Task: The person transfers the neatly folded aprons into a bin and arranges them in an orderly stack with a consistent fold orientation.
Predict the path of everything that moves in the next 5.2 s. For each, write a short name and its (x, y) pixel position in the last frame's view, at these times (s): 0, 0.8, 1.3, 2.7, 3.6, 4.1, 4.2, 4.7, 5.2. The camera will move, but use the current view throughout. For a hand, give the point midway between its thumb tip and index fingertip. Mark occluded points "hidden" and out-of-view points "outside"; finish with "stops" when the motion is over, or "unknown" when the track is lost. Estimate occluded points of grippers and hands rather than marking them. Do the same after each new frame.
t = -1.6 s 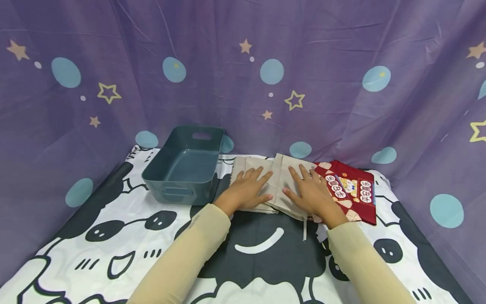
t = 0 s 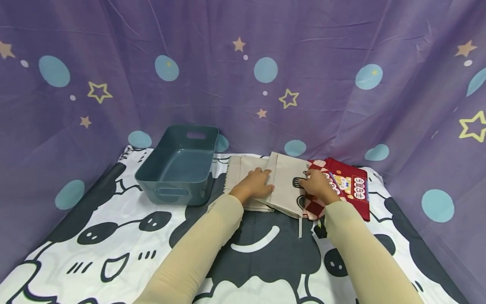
beige apron with spatula print: (287, 184) (285, 183) (286, 178) (286, 161) (271, 151) (260, 145) (258, 144) (246, 144) (233, 145)
left hand: (267, 178) (259, 176) (261, 172) (259, 157) (242, 148) (231, 142) (229, 141) (216, 141) (203, 144)
right hand: (297, 180) (295, 179) (297, 172) (300, 155) (285, 146) (275, 140) (273, 140) (262, 139) (250, 140)

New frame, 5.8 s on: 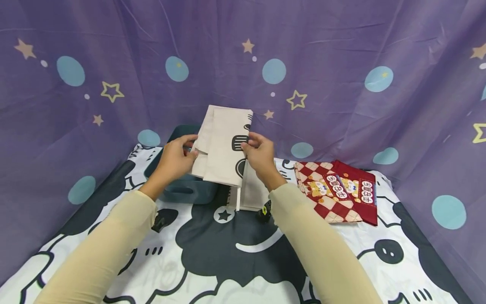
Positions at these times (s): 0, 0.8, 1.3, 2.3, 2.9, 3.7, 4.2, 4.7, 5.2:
beige apron with spatula print: (223, 144) (206, 141) (197, 140) (197, 147) (197, 153) (193, 165) stops
left hand: (192, 143) (177, 139) (169, 137) (168, 143) (166, 146) (176, 147) (188, 148) (203, 149) (218, 153)
right hand: (239, 138) (224, 133) (215, 137) (209, 146) (210, 145) (215, 144) (219, 144) (229, 146) (240, 148)

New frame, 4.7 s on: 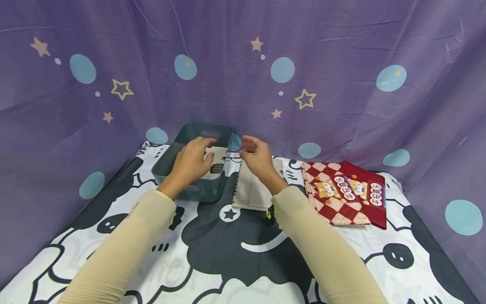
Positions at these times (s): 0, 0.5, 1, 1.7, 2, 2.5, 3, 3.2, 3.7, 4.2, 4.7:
beige apron with spatula print: (256, 184) (256, 184) (256, 184) (256, 184) (256, 184) (256, 184) (260, 183) (261, 183) (260, 182) (261, 180) (267, 172)
left hand: (210, 147) (225, 151) (240, 157) (255, 171) (253, 175) (249, 182) (246, 186) (245, 188) (244, 189) (241, 182) (242, 171)
right hand: (236, 144) (247, 147) (261, 150) (268, 165) (269, 170) (271, 177) (272, 181) (273, 182) (274, 182) (275, 179) (280, 172)

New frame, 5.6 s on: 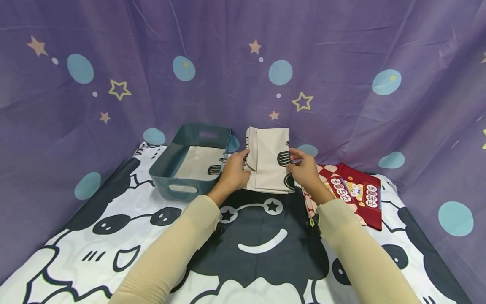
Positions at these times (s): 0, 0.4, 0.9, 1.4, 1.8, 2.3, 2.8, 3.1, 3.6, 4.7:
beige apron with spatula print: (269, 160) (268, 154) (263, 150) (258, 147) (252, 146) (243, 144) (234, 141) (227, 138) (214, 136) (201, 142)
left hand: (243, 159) (241, 153) (237, 149) (231, 146) (224, 145) (214, 143) (204, 139) (197, 137) (184, 135) (170, 139)
right hand: (283, 157) (282, 151) (278, 148) (273, 145) (266, 145) (257, 143) (248, 139) (241, 137) (228, 136) (213, 143)

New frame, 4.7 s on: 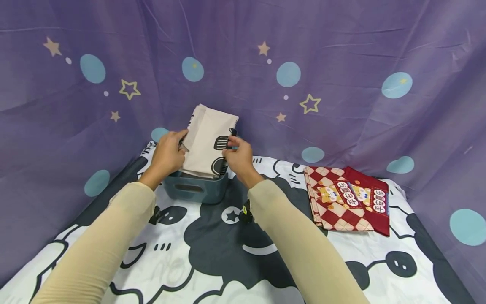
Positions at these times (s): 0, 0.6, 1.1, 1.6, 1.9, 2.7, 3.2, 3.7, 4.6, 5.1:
beige apron with spatula print: (209, 142) (207, 147) (210, 163) stops
left hand: (178, 139) (179, 143) (180, 147) (188, 146) (194, 147) (222, 152) (239, 158) (252, 166) (275, 176) (285, 182)
right hand: (220, 143) (221, 147) (223, 146) (225, 145) (229, 144) (247, 147) (268, 152) (284, 162) (315, 169) (334, 168)

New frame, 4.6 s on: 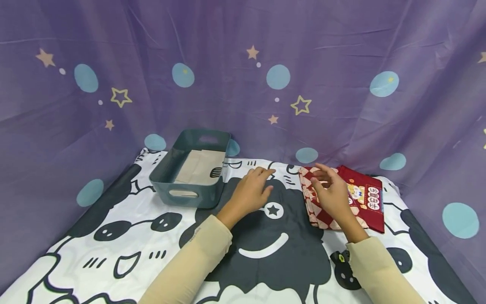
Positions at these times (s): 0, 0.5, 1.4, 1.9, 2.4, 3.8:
left hand: (269, 178) (278, 183) (301, 185) (302, 191) (305, 194) (305, 199)
right hand: (308, 170) (326, 169) (346, 175) (347, 179) (341, 191) (341, 196)

